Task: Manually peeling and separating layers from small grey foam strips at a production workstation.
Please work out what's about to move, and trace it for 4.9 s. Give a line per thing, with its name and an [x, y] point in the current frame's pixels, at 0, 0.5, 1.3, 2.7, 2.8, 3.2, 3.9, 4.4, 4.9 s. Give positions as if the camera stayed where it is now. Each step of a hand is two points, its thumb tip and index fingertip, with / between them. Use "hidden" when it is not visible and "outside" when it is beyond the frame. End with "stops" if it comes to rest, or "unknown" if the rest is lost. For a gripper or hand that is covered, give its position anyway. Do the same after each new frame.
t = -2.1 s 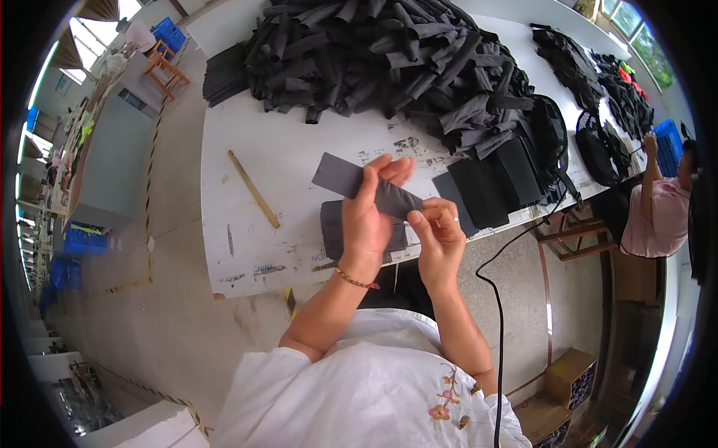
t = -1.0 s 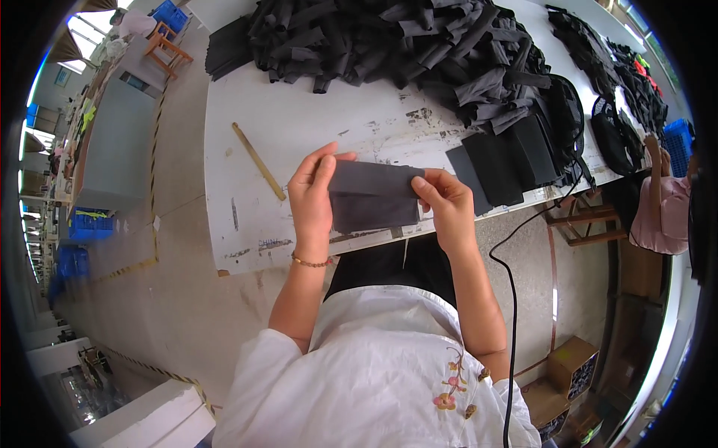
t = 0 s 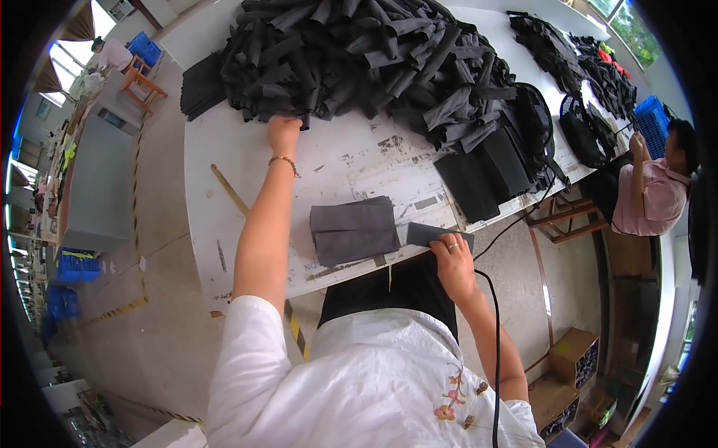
grey fabric sleeve: [292, 119] [285, 164] [326, 168] [348, 176] [334, 172] [344, 186] [367, 188] stops
dark flat foam insert: [440, 237] [440, 235] [400, 200] [408, 210] [396, 216] [393, 225] hidden hidden hidden
left hand: [297, 119]/[291, 121] [304, 161]/[303, 155] [331, 158]/[348, 159] [389, 183]/[395, 165] [383, 177]/[394, 163] [376, 187]/[394, 188] [369, 172]/[385, 160] [379, 179]/[392, 167] [373, 181]/[387, 166]
right hand: [437, 255]/[432, 243] [444, 245]/[440, 234] [399, 217]/[403, 190] [398, 217]/[408, 189] [385, 227]/[398, 198] [390, 234]/[397, 219] [412, 227]/[419, 223] [414, 220]/[419, 214] [409, 219]/[413, 214]

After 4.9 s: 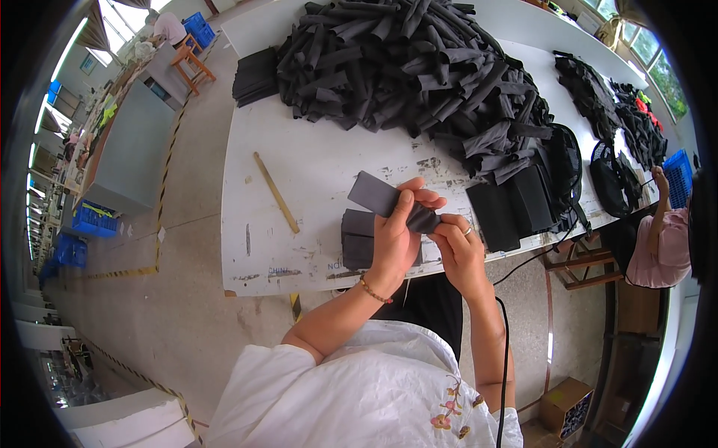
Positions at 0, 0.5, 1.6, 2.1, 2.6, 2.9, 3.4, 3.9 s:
grey fabric sleeve: [394, 204] [390, 201] [384, 226] [393, 225] stops
grey fabric sleeve: hidden hidden hidden hidden [455, 173] [413, 171] [391, 178] [401, 186]
dark flat foam insert: hidden hidden hidden [454, 233] [460, 231] [465, 229] [436, 230] [449, 220]
left hand: [406, 193]/[420, 182] [394, 182]/[413, 170] [360, 217]/[358, 208] [453, 135]/[456, 130] [457, 162]/[454, 167] [412, 170]/[413, 172] [393, 170]/[398, 174] [402, 181]/[404, 180]
right hand: [432, 236]/[437, 231] [427, 225]/[430, 227] [412, 220]/[419, 220] [432, 262]/[453, 242] [473, 267]/[473, 257] [451, 246]/[469, 234] [434, 247]/[442, 222] [450, 231]/[448, 213]

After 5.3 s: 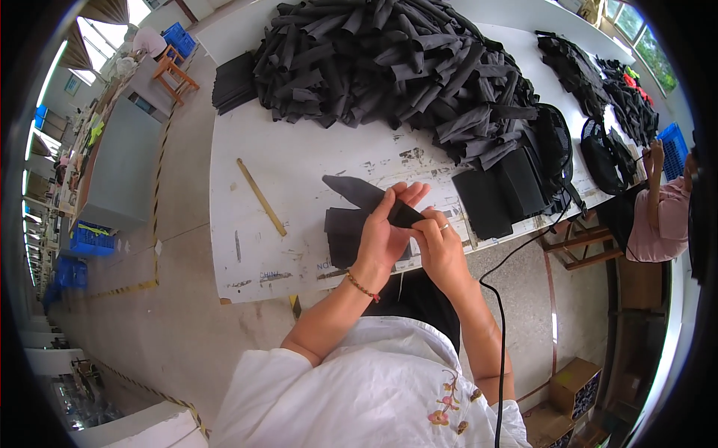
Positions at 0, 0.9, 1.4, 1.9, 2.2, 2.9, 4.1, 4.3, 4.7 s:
grey fabric sleeve: [371, 198] [372, 197] [367, 199] [367, 191] [368, 197] [361, 194] [387, 193] [385, 194] [417, 239]
left hand: [387, 189]/[405, 186] [389, 186]/[401, 175] [390, 194]/[403, 185] [392, 185]/[407, 181] [363, 167]/[381, 164] [338, 168]/[357, 155] [360, 176]/[369, 172] [368, 183]/[372, 188] [407, 216]/[405, 211]
right hand: [413, 231]/[417, 223] [416, 235]/[422, 231] [407, 228]/[411, 226] [407, 225]/[412, 223] [403, 231]/[410, 227] [405, 212]/[408, 215] [428, 225]/[418, 206] [433, 225]/[425, 203] [421, 215]/[420, 218]

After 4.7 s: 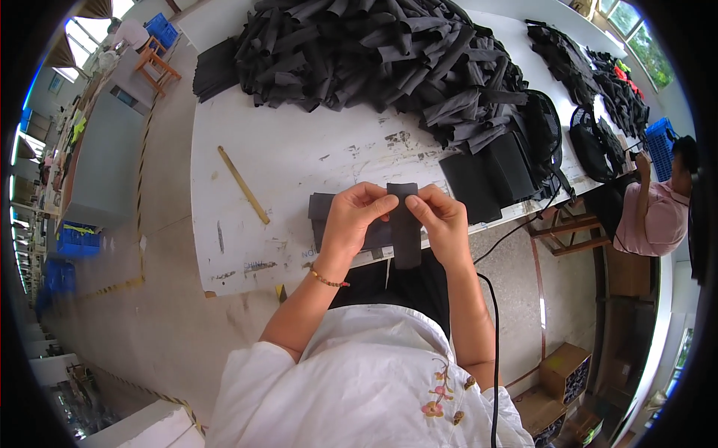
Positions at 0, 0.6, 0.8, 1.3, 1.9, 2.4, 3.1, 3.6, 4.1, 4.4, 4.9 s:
grey fabric sleeve: [405, 224] [409, 237] [407, 232] [412, 224] [415, 216] [393, 227] [362, 256] [362, 240] stops
grey fabric sleeve: hidden hidden hidden hidden hidden hidden hidden hidden [432, 131] [388, 146] [372, 151]
dark flat foam insert: hidden hidden hidden hidden hidden hidden hidden hidden [419, 235] [450, 209] [419, 204]
left hand: [394, 201]/[392, 196] [394, 198]/[399, 209] [398, 210]/[396, 217] [395, 205]/[402, 214] [403, 221]/[403, 231] [393, 201]/[399, 198] [319, 250]/[324, 234] [342, 168]/[341, 161] [439, 120]/[434, 120] [390, 143]/[392, 143] [375, 146]/[375, 146]
right hand: [409, 199]/[408, 202] [418, 195]/[415, 203] [424, 189]/[416, 195] [428, 202]/[419, 204] [431, 197]/[424, 198] [414, 210]/[411, 202] [401, 230]/[399, 230] [441, 205]/[449, 196] [424, 255]/[430, 234] [453, 218]/[461, 202] [421, 221]/[429, 197]

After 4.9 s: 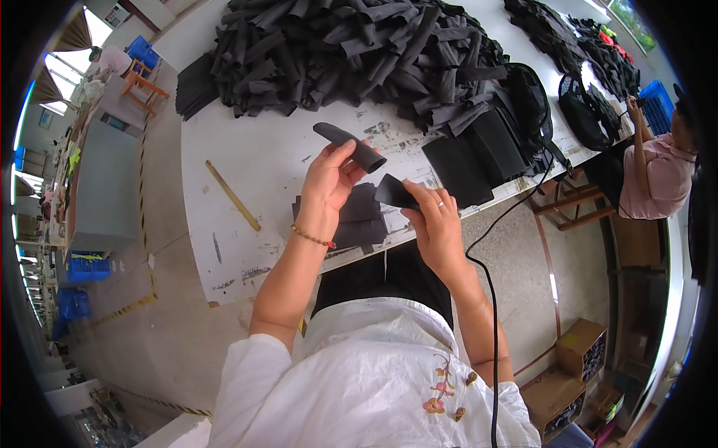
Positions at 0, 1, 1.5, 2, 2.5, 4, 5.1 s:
grey fabric sleeve: [350, 147] [341, 152] [350, 166] [363, 172] [363, 171] [342, 225] [356, 217]
left hand: [352, 141]/[353, 141] [381, 159]/[391, 149] [381, 165]/[399, 163] [363, 150]/[382, 143] [371, 158]/[388, 149] [300, 211]/[299, 201] [425, 109]/[423, 112]
right hand: [406, 211]/[410, 187] [394, 214]/[402, 187] [395, 215]/[400, 205] [409, 210]/[411, 204] [407, 203]/[408, 197] [372, 216]/[378, 211] [422, 241]/[415, 221]

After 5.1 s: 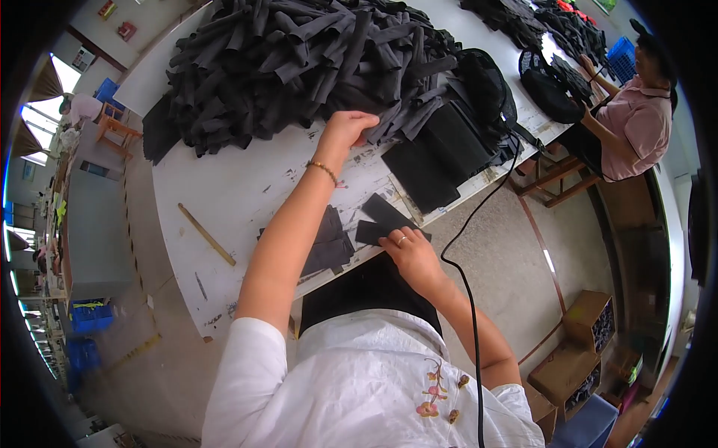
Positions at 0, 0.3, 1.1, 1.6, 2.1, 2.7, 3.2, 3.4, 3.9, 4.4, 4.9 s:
grey fabric sleeve: [379, 124] [335, 140] [291, 173] [299, 182] [271, 192] [276, 202] [262, 200] [265, 198] [291, 202] [300, 207] [295, 209]
dark flat foam insert: [387, 236] [381, 231] [353, 210] [360, 202] [338, 221] [333, 225] [327, 212] [330, 213] hidden hidden hidden
dark flat foam insert: [389, 215] [383, 235] stops
left hand: [376, 118]/[376, 121] [328, 152]/[332, 149] [298, 174]/[300, 166] [312, 185]/[310, 170] [312, 188]/[323, 175] [305, 194]/[322, 186] [295, 185]/[309, 175] [298, 184]/[312, 175] [322, 197]/[339, 187] [299, 191]/[317, 178] [294, 192]/[312, 175]
right hand: [393, 252]/[383, 234] [412, 211]/[408, 200] [354, 225]/[348, 199] [361, 212]/[353, 194] [338, 236]/[339, 211] [338, 236]/[336, 222] [346, 235]/[346, 211] [347, 235]/[345, 216] [347, 231]/[346, 224] [353, 227]/[357, 223] [344, 235]/[350, 222]

